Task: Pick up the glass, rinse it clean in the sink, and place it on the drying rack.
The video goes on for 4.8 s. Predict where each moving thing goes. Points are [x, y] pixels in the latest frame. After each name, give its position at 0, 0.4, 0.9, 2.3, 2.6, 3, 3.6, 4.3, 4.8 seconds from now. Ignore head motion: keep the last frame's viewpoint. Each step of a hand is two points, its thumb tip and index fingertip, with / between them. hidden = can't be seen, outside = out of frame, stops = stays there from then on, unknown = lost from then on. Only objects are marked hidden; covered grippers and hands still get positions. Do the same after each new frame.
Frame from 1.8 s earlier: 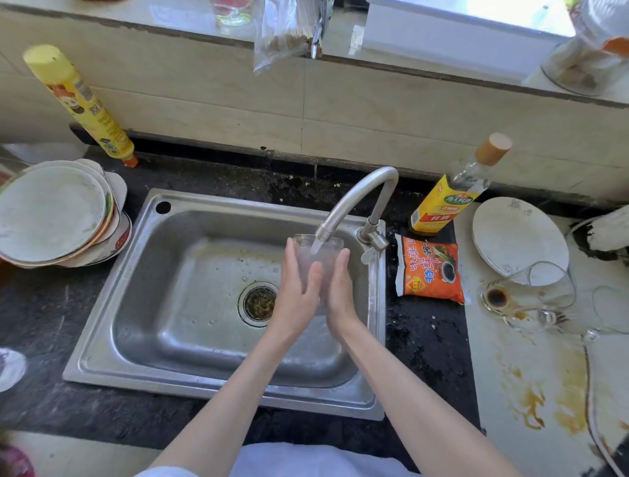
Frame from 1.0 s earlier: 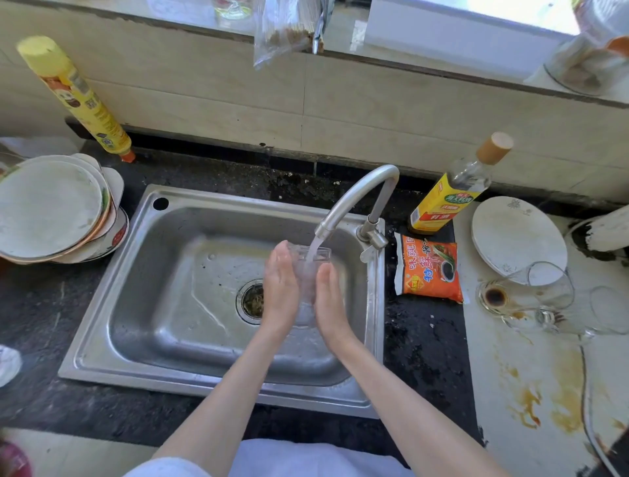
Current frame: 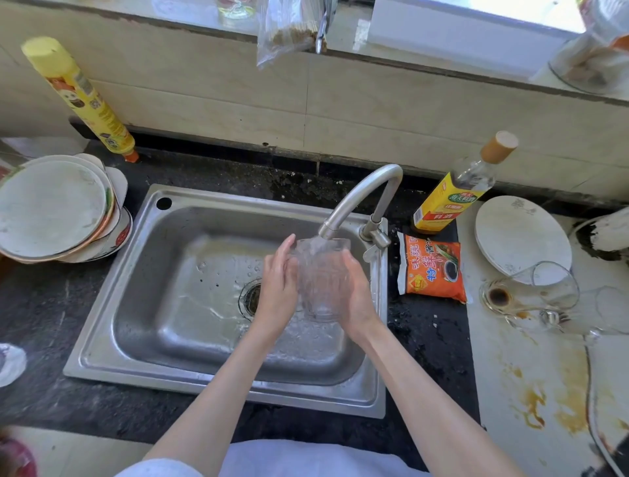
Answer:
patterned glass mug: [321, 277] [338, 278] [325, 281] [321, 286] [322, 288] [321, 262] [320, 274] [328, 276] [326, 272]
left hand: [294, 255]/[297, 236] [306, 242]/[318, 249] [301, 247]/[316, 238] [311, 314]/[320, 304] [322, 325]/[355, 303] [340, 278]/[346, 277] [320, 304]/[332, 305] [343, 297]/[337, 291] [343, 274]/[341, 281]
right hand: [343, 251]/[309, 256] [343, 249]/[336, 252] [320, 265]/[314, 251] [335, 263]/[326, 277] [331, 262]/[324, 283] [353, 253]/[324, 258] [344, 254]/[318, 266] [351, 254]/[318, 275] [353, 260]/[324, 270]

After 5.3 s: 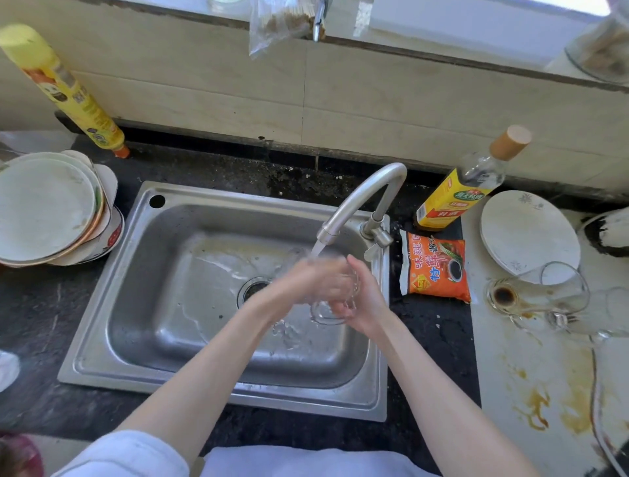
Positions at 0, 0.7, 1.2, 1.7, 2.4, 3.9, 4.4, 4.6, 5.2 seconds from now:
patterned glass mug: [324, 284] [339, 271] [316, 275] [325, 269] [331, 292] [337, 476] outside hidden hidden
metal faucet handle: [379, 244] [379, 244] [379, 244] [386, 230] [385, 236] stops
left hand: [267, 300]/[293, 294] [308, 291]/[322, 294] [291, 300]/[306, 301] [295, 293]/[308, 296] [318, 310]/[322, 314] [332, 413]/[338, 344] outside outside unknown
right hand: [341, 257]/[320, 276] [347, 262]/[320, 276] [365, 264]/[363, 258] [404, 230]/[385, 231] [343, 307]/[328, 310] [366, 395]/[370, 451] outside outside unknown

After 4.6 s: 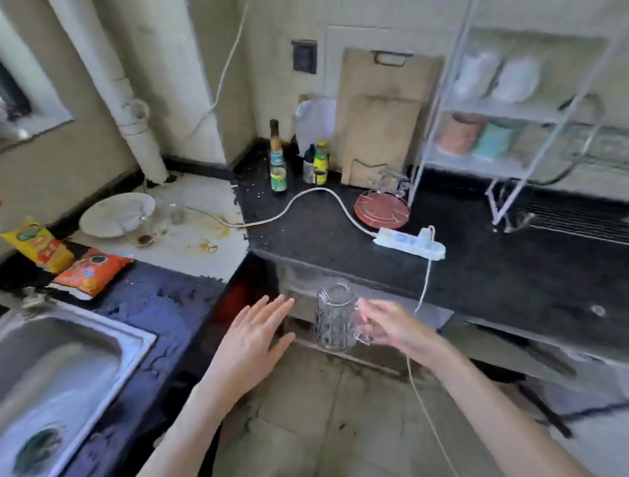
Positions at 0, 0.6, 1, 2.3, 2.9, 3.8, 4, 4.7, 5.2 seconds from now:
patterned glass mug: [336, 316] outside outside [589, 177] [614, 188] hidden hidden hidden hidden
tall smooth glass mug: [138, 225] [138, 225] [138, 225] [138, 225] [138, 225] [138, 225] [138, 225] [134, 224] [135, 241]
left hand: [294, 334]/[292, 305] [573, 310]/[552, 284] [546, 246]/[543, 226] [559, 221]/[549, 199] [474, 309]/[447, 292] [177, 333]/[141, 328] [143, 326]/[122, 327] [70, 311]/[60, 319] [72, 347]/[38, 345]
right hand: [355, 301]/[362, 318] outside outside/[622, 252] [572, 201]/[567, 198] [508, 271]/[475, 254] [205, 268]/[187, 246] [174, 247]/[160, 229] [140, 224]/[150, 227] [140, 234]/[144, 241]

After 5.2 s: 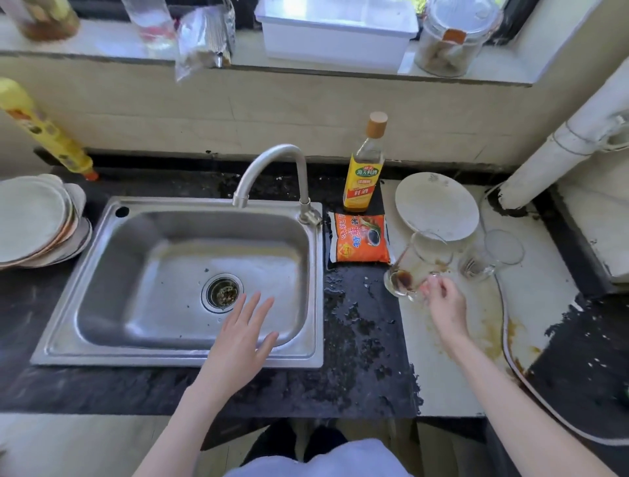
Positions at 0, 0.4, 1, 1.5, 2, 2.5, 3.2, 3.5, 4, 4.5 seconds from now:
tall smooth glass mug: [417, 266] [301, 270] [231, 276] [242, 274] [242, 278] [244, 287] [247, 308] [245, 298] [253, 262] [239, 257]
left hand: [276, 327]/[270, 291] [236, 309]/[222, 264] [228, 277]/[220, 252] [249, 270]/[236, 247] [249, 275]/[237, 251] [252, 276]/[240, 263] [253, 268]/[249, 298] [249, 254]/[258, 284] [243, 231]/[239, 231] [202, 215]/[245, 236]
right hand: [429, 277]/[422, 284] [307, 282]/[300, 285] [258, 252]/[252, 262] [306, 210]/[310, 205] [305, 278]/[306, 262] [288, 248]/[294, 252] [260, 275]/[259, 290] [258, 269]/[256, 280] [269, 238]/[256, 245] [251, 226]/[260, 216]

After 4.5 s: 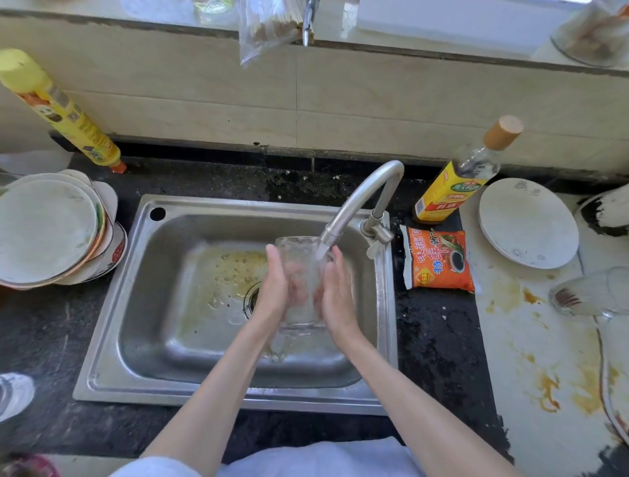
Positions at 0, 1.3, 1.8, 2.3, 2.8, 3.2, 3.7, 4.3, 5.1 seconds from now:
tall smooth glass mug: [301, 282] [320, 288] [318, 280] [321, 278] [306, 295] [315, 317] [326, 306] [333, 288] [338, 277]
left hand: [271, 244]/[315, 263] [296, 252]/[322, 263] [306, 263]/[319, 255] [297, 250]/[321, 246] [292, 236]/[315, 265] [308, 273]/[309, 314] [312, 306]/[311, 282] [315, 286]/[312, 287] [361, 277]/[348, 283]
right hand: [330, 259]/[334, 240] [305, 281]/[317, 266] [303, 305]/[322, 253] [300, 303]/[325, 249] [297, 295]/[307, 275] [313, 280]/[297, 300] [317, 290]/[317, 269] [343, 259]/[315, 276] [359, 262]/[336, 271]

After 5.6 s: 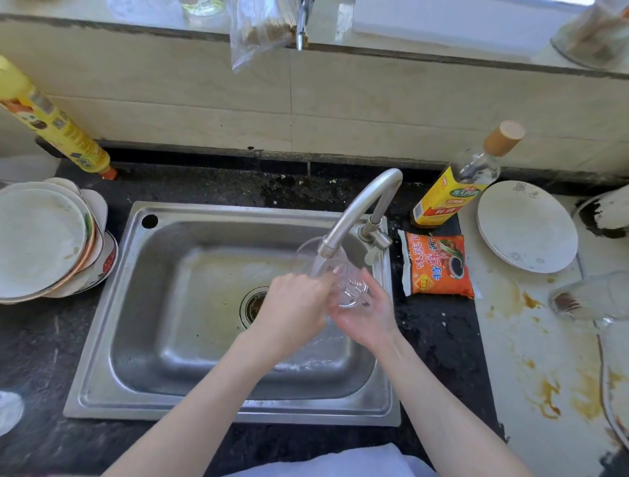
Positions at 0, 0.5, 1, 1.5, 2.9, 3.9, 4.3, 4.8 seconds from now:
tall smooth glass mug: [332, 274] [322, 280] [326, 288] [325, 284] [328, 286] [317, 288] stops
metal faucet handle: [378, 247] [378, 247] [378, 247] [378, 247] [378, 247] [378, 247] [382, 235] [385, 236]
left hand: [330, 284]/[336, 273] [331, 278]/[330, 280] [341, 314]/[348, 308] [339, 305]/[352, 297] [338, 267]/[329, 294] [295, 304]/[307, 307] [294, 303]/[308, 304] [299, 293]/[311, 304]
right hand: [353, 269]/[331, 275] [349, 265]/[318, 273] [349, 280]/[325, 280] [344, 268]/[329, 275] [344, 278]/[325, 288] [367, 264]/[362, 261] [393, 239]/[375, 242] [387, 249]/[370, 253]

